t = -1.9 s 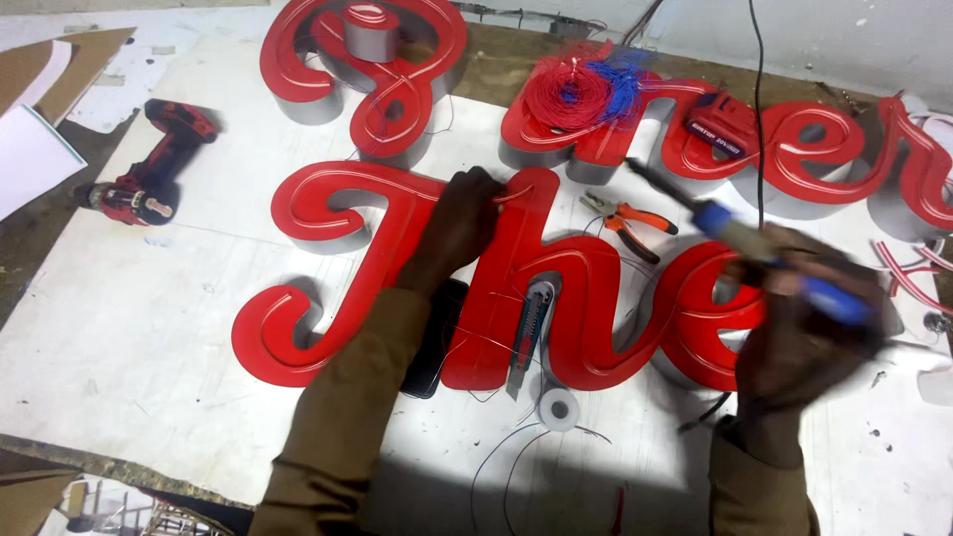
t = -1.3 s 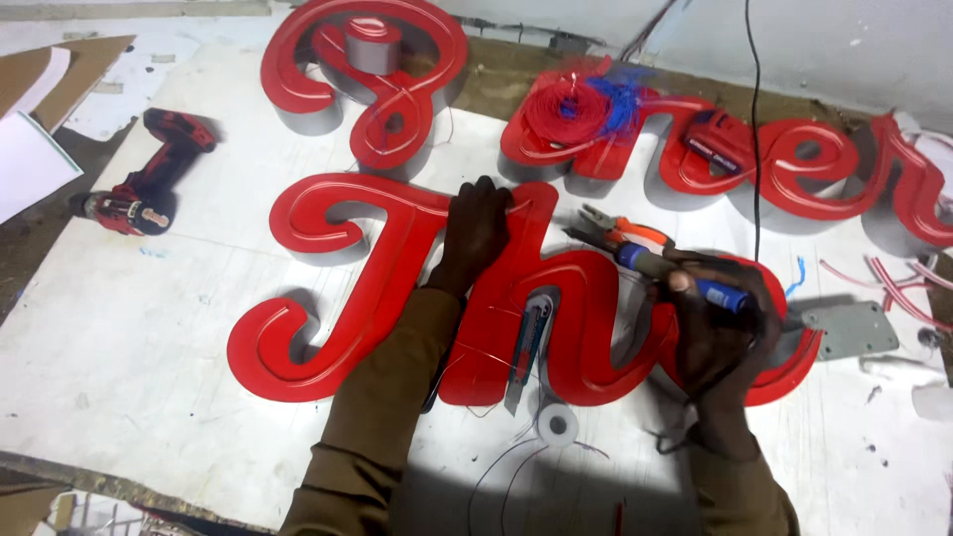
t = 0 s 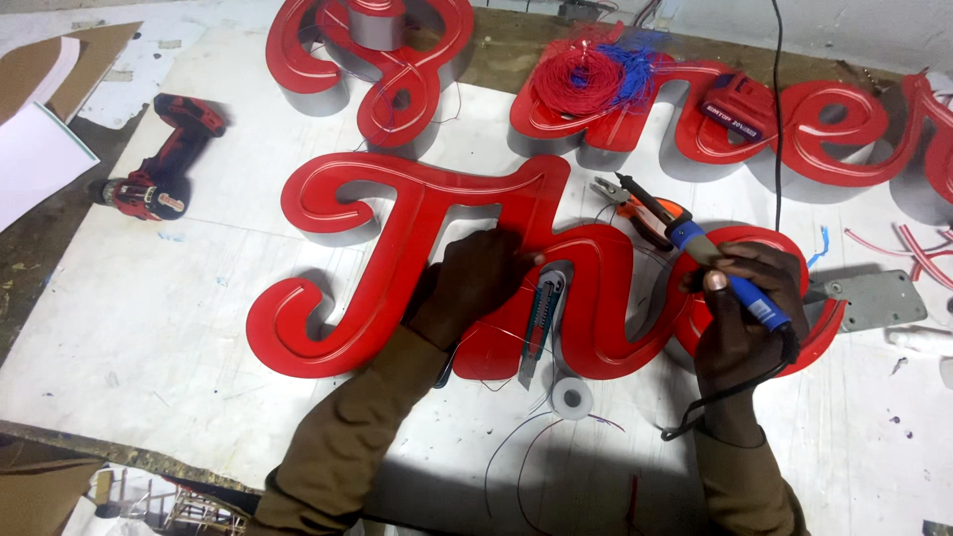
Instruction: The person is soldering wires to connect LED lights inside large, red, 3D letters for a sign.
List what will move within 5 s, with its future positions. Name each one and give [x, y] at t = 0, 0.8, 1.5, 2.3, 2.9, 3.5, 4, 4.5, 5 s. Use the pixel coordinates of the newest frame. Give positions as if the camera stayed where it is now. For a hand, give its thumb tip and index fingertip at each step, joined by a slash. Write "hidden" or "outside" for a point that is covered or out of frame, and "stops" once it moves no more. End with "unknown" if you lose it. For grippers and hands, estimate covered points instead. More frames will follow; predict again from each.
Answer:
blue soldering iron: [700, 247] [719, 255] [708, 255] [721, 254] [731, 252] [764, 248] [790, 245] [773, 243] [762, 243]
left hand: [542, 263]/[523, 261] [521, 300]/[548, 294] [520, 289]/[540, 290] [500, 278]/[508, 253] [418, 183]/[416, 184] [529, 214]/[560, 173] [528, 248]/[567, 206] [443, 223]/[482, 168] [514, 307]/[519, 292]
right hand: [712, 275]/[720, 270] [729, 281]/[738, 275] [725, 284]/[730, 281] [737, 283]/[736, 281] [747, 278]/[757, 273] [777, 276]/[781, 273] [809, 277]/[814, 274] [791, 274]/[802, 266] [768, 276]/[777, 256]

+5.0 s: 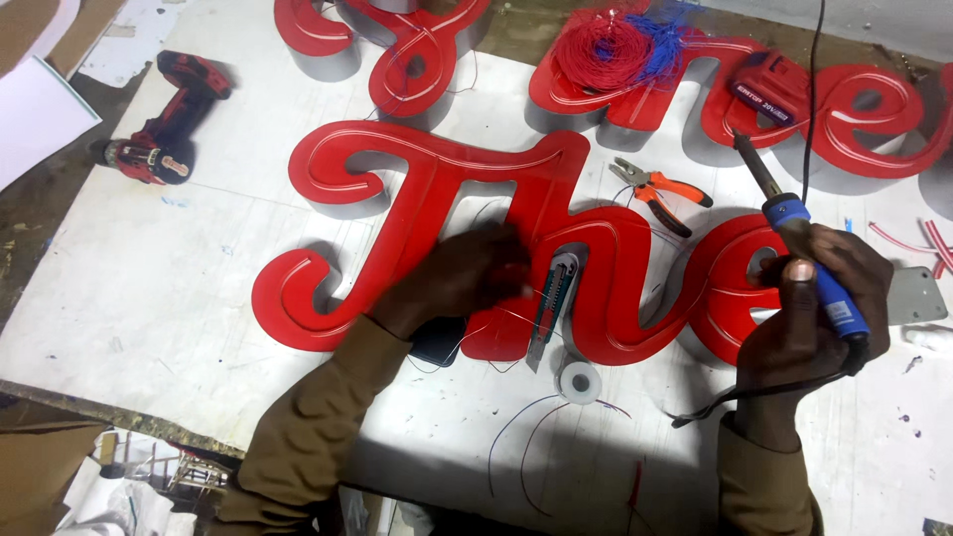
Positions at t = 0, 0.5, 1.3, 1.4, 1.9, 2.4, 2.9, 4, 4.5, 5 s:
blue soldering iron: [795, 231] [788, 232] [764, 233] [764, 233] [771, 232] [756, 230] [768, 232] [772, 238] [766, 243] [728, 268]
thin strand of solder wire: [506, 313] [509, 315] [512, 316] [512, 315] [521, 308] [520, 305] [499, 297] [487, 295] [501, 313] [501, 313]
left hand: [526, 287]/[532, 272] [519, 285]/[522, 285] [526, 284]/[532, 279] [527, 282]/[532, 279] [540, 257]/[539, 255] [532, 250]/[535, 249] [501, 228]/[505, 232] [498, 251]/[500, 246] [504, 273]/[521, 240] [498, 275]/[510, 240]
right hand: [798, 265]/[809, 245] [797, 269]/[805, 249] [773, 266]/[786, 250] [770, 267]/[781, 251] [776, 263]/[780, 252] [761, 257]/[762, 250] [773, 264]/[779, 256] [791, 277]/[801, 264] [781, 285]/[794, 273] [712, 324]/[727, 291]

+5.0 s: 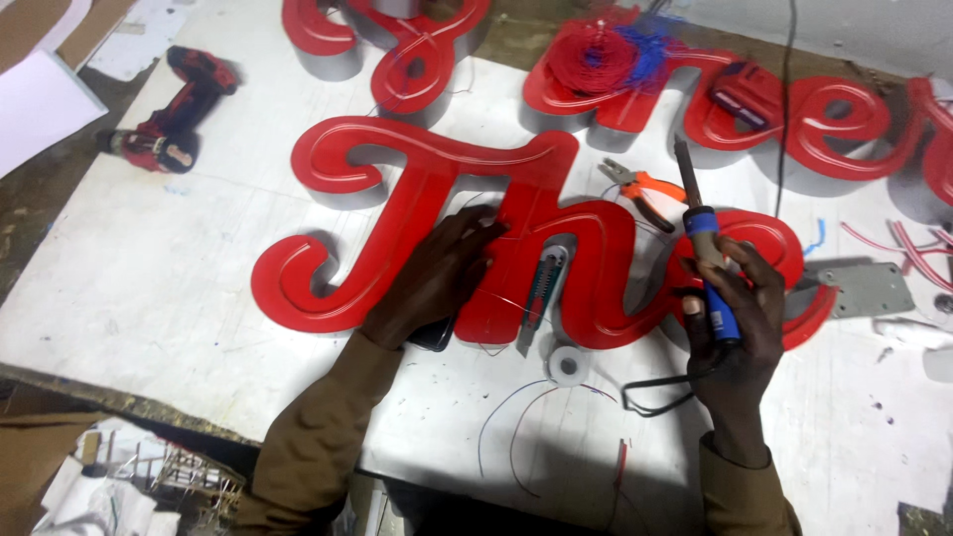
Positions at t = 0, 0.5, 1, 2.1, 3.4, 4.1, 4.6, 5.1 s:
blue soldering iron: [706, 246] [874, 292] outside [853, 348] stops
teal and grey utility knife: [541, 296] [541, 296] [541, 296] [541, 296] [543, 298] [569, 286] [573, 292] [556, 291]
thin strand of solder wire: [499, 298] [499, 298] [499, 298] [499, 298] [496, 354] [493, 363] stops
red 3D sign word "The": [521, 238] [521, 238] [521, 238] [521, 238] [521, 234] [530, 222] [533, 217] [536, 218]
left hand: [491, 259]/[504, 225] [507, 272]/[522, 238] [561, 270]/[572, 239] [502, 265]/[509, 241] [485, 345]/[481, 330] [490, 329]/[482, 303] [499, 326]/[489, 297] [544, 337]/[497, 251]
right hand: [692, 297]/[705, 266] [842, 337]/[853, 309] outside [922, 391]/outside [550, 339]/[527, 331] [571, 293]/[570, 272] [569, 302]/[553, 273] [558, 309]/[543, 288]

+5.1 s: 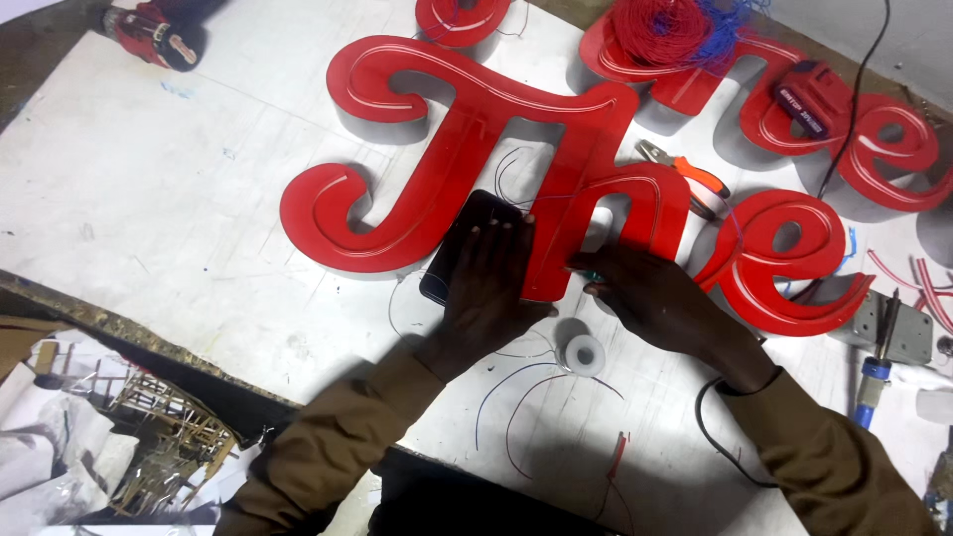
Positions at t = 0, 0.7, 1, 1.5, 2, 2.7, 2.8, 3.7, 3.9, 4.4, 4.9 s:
teal and grey utility knife: [590, 274] [622, 273] [637, 263] [600, 274] [591, 277] [606, 229] [619, 219] [600, 200] stops
left hand: [558, 320]/[529, 221] [563, 296]/[521, 221] [573, 293]/[519, 218] [555, 306]/[535, 247] [535, 290]/[538, 261] [544, 273]/[551, 260] [543, 272]/[551, 254] [543, 260]/[553, 253] [545, 260]/[553, 255] [552, 252]/[550, 243] [550, 247]/[545, 236]
right hand: [587, 293]/[574, 269] [625, 281]/[611, 253] [624, 274]/[617, 232] [593, 300]/[579, 245] [581, 292]/[589, 244] [601, 269]/[563, 264] [601, 252]/[559, 259] [583, 260]/[559, 264] [575, 262]/[558, 265] [568, 263]/[558, 265] [563, 264]/[556, 267]

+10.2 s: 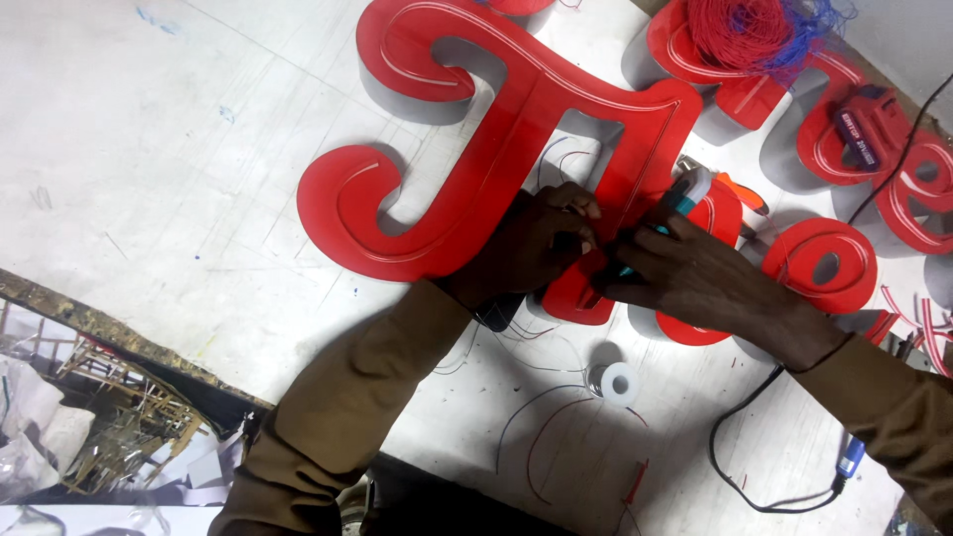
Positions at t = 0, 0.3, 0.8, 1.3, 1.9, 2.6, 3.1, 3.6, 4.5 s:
left hand: [592, 245]/[591, 249] [591, 245]/[584, 247] [591, 245]/[586, 245] [591, 245]/[590, 252] [592, 246]/[587, 249] [583, 307]/[570, 302] [586, 307]/[579, 303] [585, 312]/[587, 307] [583, 300]/[578, 304]

